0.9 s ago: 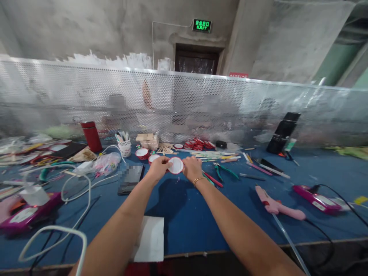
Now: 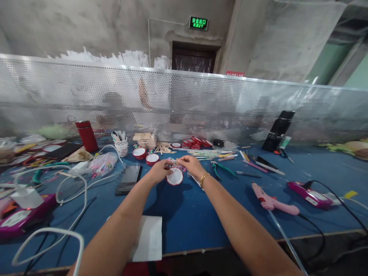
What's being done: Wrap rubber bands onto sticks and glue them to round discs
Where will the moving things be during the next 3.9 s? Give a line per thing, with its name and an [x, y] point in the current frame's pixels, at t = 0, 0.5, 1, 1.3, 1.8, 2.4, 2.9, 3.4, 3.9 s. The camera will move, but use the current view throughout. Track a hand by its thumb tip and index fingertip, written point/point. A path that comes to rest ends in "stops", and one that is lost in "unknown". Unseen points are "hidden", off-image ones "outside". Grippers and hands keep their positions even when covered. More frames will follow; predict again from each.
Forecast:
white round disc with red rim: [175, 176] [175, 178] [186, 174] [183, 176] [184, 178] [188, 186] [186, 181] [182, 175] hidden
left hand: [175, 173]/[175, 166] [176, 173]/[174, 173] [183, 168]/[182, 166] [184, 170]/[182, 170] [183, 173]/[179, 165] [186, 181]/[188, 174] [184, 177]/[184, 168] [182, 170]/[180, 168] unknown
right hand: [177, 161]/[178, 162] [176, 167]/[177, 170] [179, 165]/[183, 166] [178, 166]/[180, 167] [178, 166]/[181, 167] [178, 165]/[179, 167] [179, 167]/[181, 168] [179, 167]/[181, 168] [189, 158]/[191, 161]

